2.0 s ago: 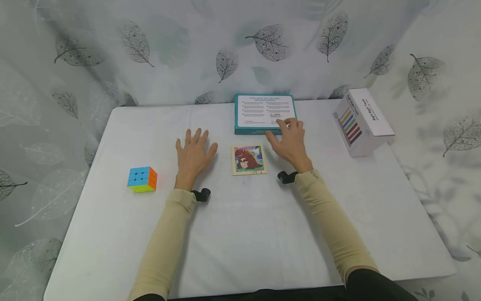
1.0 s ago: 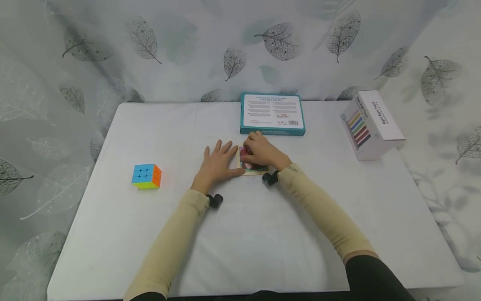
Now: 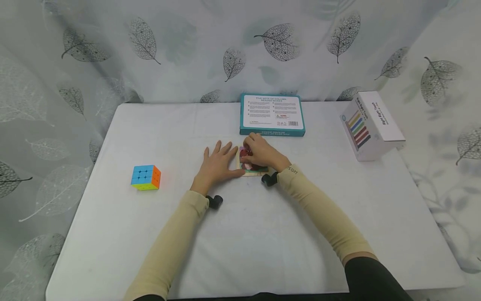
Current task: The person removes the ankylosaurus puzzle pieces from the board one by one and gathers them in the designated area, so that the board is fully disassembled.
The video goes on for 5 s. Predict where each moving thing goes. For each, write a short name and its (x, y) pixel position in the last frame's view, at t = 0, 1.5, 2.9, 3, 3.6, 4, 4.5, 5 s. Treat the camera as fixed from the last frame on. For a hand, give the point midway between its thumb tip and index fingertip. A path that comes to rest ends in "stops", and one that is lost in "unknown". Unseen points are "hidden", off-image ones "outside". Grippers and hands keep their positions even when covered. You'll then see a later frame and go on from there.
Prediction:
purple and dark red corner puzzle piece: (243, 153) (245, 148) (277, 150) (276, 150) (276, 152) (277, 152) hidden hidden
right hand: (245, 153) (248, 147) (280, 146) (280, 146) (279, 148) (275, 143) (252, 151) (248, 156)

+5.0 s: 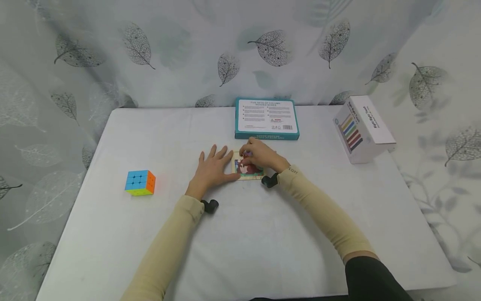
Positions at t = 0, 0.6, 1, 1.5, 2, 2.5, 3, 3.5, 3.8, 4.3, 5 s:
pink and red edge puzzle piece: (247, 155) (247, 154) (247, 154) (247, 155) (251, 147) (272, 141) (286, 151) (284, 151) hidden hidden hidden
right hand: (243, 159) (243, 159) (243, 158) (243, 159) (246, 147) (269, 145) (285, 153) (284, 153) (282, 148) (256, 156) (254, 158)

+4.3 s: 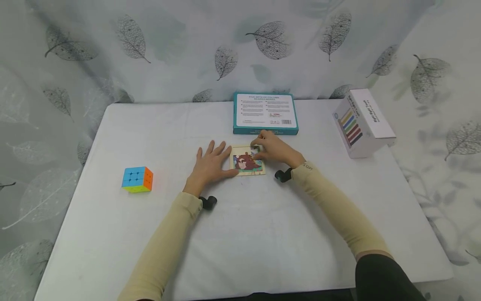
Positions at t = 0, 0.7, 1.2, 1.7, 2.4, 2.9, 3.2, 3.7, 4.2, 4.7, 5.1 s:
lilac and green corner puzzle piece: (256, 150) (255, 150) (255, 150) (255, 150) (267, 142) (294, 146) (298, 149) stops
right hand: (255, 153) (253, 154) (252, 153) (253, 154) (267, 144) (294, 140) (300, 143) (301, 144) (301, 142) (278, 141) (243, 155)

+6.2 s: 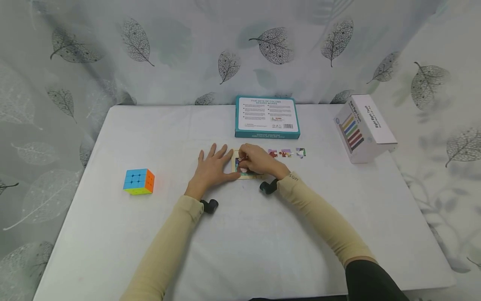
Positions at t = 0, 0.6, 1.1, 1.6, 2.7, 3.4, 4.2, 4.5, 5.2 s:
blue and red edge puzzle piece: (239, 162) (251, 145) (259, 148) (271, 159) (273, 164) stops
right hand: (242, 162) (255, 146) (262, 147) (274, 157) (275, 162) (276, 160) (252, 160) stops

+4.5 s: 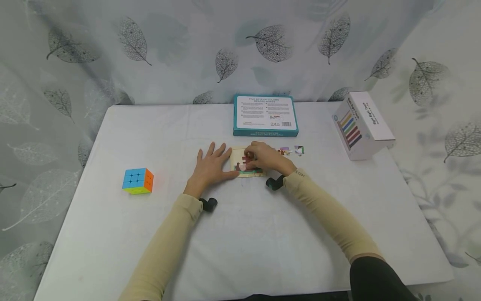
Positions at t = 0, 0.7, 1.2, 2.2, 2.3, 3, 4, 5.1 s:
dark red cross-shaped puzzle piece: (248, 160) (248, 159) (248, 157) (256, 156) (259, 156) (279, 158) (287, 163) (287, 164)
right hand: (247, 162) (248, 161) (247, 161) (259, 151) (261, 152) (283, 153) (289, 156) (280, 154)

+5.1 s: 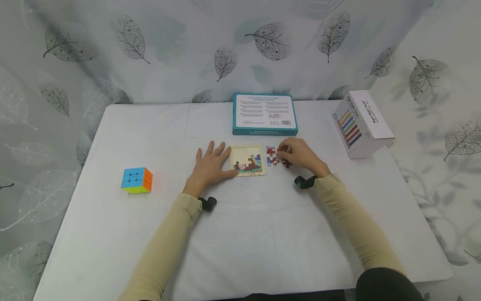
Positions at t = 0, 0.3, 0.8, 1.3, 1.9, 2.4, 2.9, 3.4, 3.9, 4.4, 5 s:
blue and green edge puzzle piece: (256, 159) (256, 159) (257, 157) (257, 157) (256, 157) (256, 157) (258, 155) (278, 150) (291, 155) (298, 159) (299, 160)
right hand: (280, 153) (265, 156) (254, 161) (254, 161) (254, 162) (254, 160) (257, 157) (278, 149) (295, 150) (299, 156) (302, 155)

